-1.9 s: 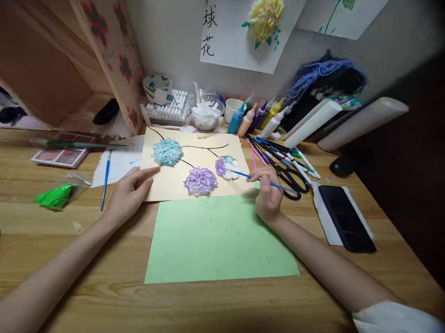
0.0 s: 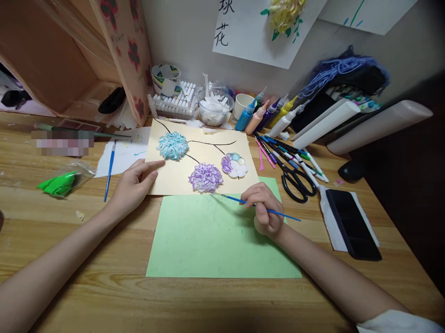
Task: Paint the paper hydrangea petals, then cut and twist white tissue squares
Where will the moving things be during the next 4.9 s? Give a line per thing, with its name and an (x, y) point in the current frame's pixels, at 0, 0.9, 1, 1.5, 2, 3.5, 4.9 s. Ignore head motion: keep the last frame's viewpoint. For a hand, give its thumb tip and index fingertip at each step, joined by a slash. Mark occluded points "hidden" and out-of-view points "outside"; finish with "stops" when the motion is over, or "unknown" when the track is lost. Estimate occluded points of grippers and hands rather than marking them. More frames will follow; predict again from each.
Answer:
thin blue paintbrush: (257, 207) (256, 205) (255, 204) (263, 178) (261, 172) (273, 182) (249, 210)
right hand: (255, 202)/(246, 209) (253, 201)/(243, 208) (254, 203)/(245, 210) (268, 173)/(255, 179) (266, 168)/(255, 173) (282, 180)/(265, 185) (250, 210)/(236, 213)

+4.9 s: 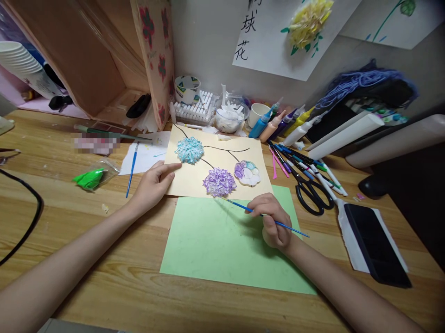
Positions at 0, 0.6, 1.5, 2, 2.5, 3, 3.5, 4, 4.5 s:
thin blue paintbrush: (264, 216) (281, 177) (280, 180) (279, 182) (281, 189) (285, 187) (292, 199) (260, 217) (259, 217)
right hand: (265, 216)/(251, 218) (286, 171)/(269, 178) (286, 176)/(269, 183) (283, 178)/(268, 185) (278, 184)/(268, 190) (282, 182)/(269, 183) (294, 195)/(275, 193) (258, 215)/(247, 214) (257, 215)/(245, 214)

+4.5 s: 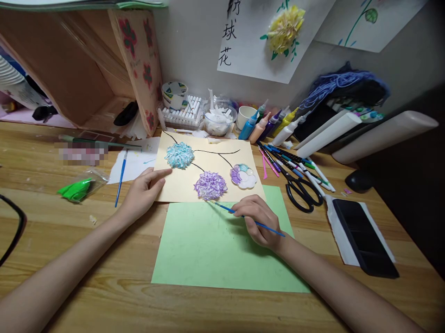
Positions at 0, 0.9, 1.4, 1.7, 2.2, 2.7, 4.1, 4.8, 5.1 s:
thin blue paintbrush: (248, 219) (253, 217) (250, 216) (250, 216) (252, 217) (251, 215) (273, 182) (277, 184) (279, 184)
right hand: (246, 217)/(234, 217) (253, 215)/(240, 215) (249, 214)/(237, 215) (249, 214)/(237, 215) (252, 215)/(239, 217) (250, 212)/(237, 214) (277, 176)/(261, 186) (282, 177)/(266, 188) (283, 178)/(267, 188)

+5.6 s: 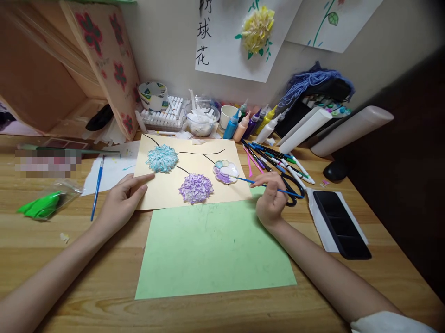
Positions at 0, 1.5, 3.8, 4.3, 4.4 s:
thin blue paintbrush: (264, 186) (228, 226) (267, 173) (254, 178) (259, 178)
right hand: (274, 181)/(255, 188) (225, 227)/(215, 226) (269, 169)/(257, 177) (255, 176)/(244, 182) (257, 176)/(247, 183)

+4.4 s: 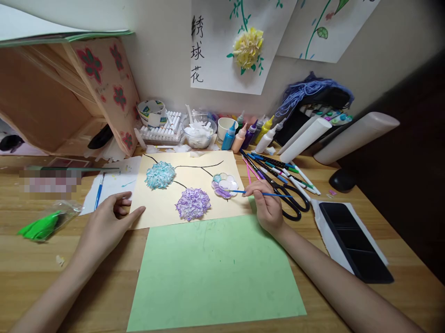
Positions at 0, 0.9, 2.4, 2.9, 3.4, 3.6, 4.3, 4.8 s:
thin blue paintbrush: (257, 193) (261, 185) (258, 191) (257, 192) (252, 193) (252, 193) (251, 192) (263, 194)
left hand: (144, 206)/(130, 195) (143, 204)/(134, 197) (137, 197)/(135, 192) unknown
right hand: (255, 191)/(246, 199) (259, 180)/(252, 188) (257, 189)/(244, 199) (255, 190)/(244, 198) (251, 191)/(240, 198) (251, 191)/(239, 197) (250, 191)/(238, 196) (262, 192)/(248, 196)

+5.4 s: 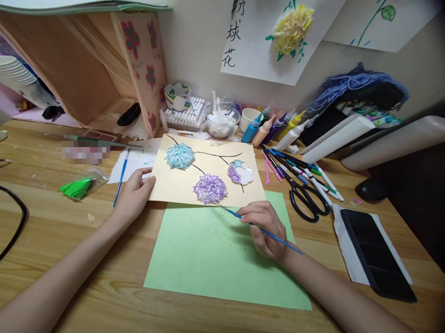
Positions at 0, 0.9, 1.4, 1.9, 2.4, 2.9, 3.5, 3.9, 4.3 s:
thin blue paintbrush: (261, 229) (249, 234) (278, 200) (275, 187) (275, 186) (275, 186) (275, 182) (272, 180) (270, 181)
right hand: (253, 226)/(241, 222) (244, 229)/(232, 226) (279, 201)/(267, 199) (276, 184)/(263, 189) (277, 184)/(263, 190) (281, 182)/(266, 188) (281, 175)/(268, 182) (276, 176)/(270, 181) (274, 176)/(269, 181)

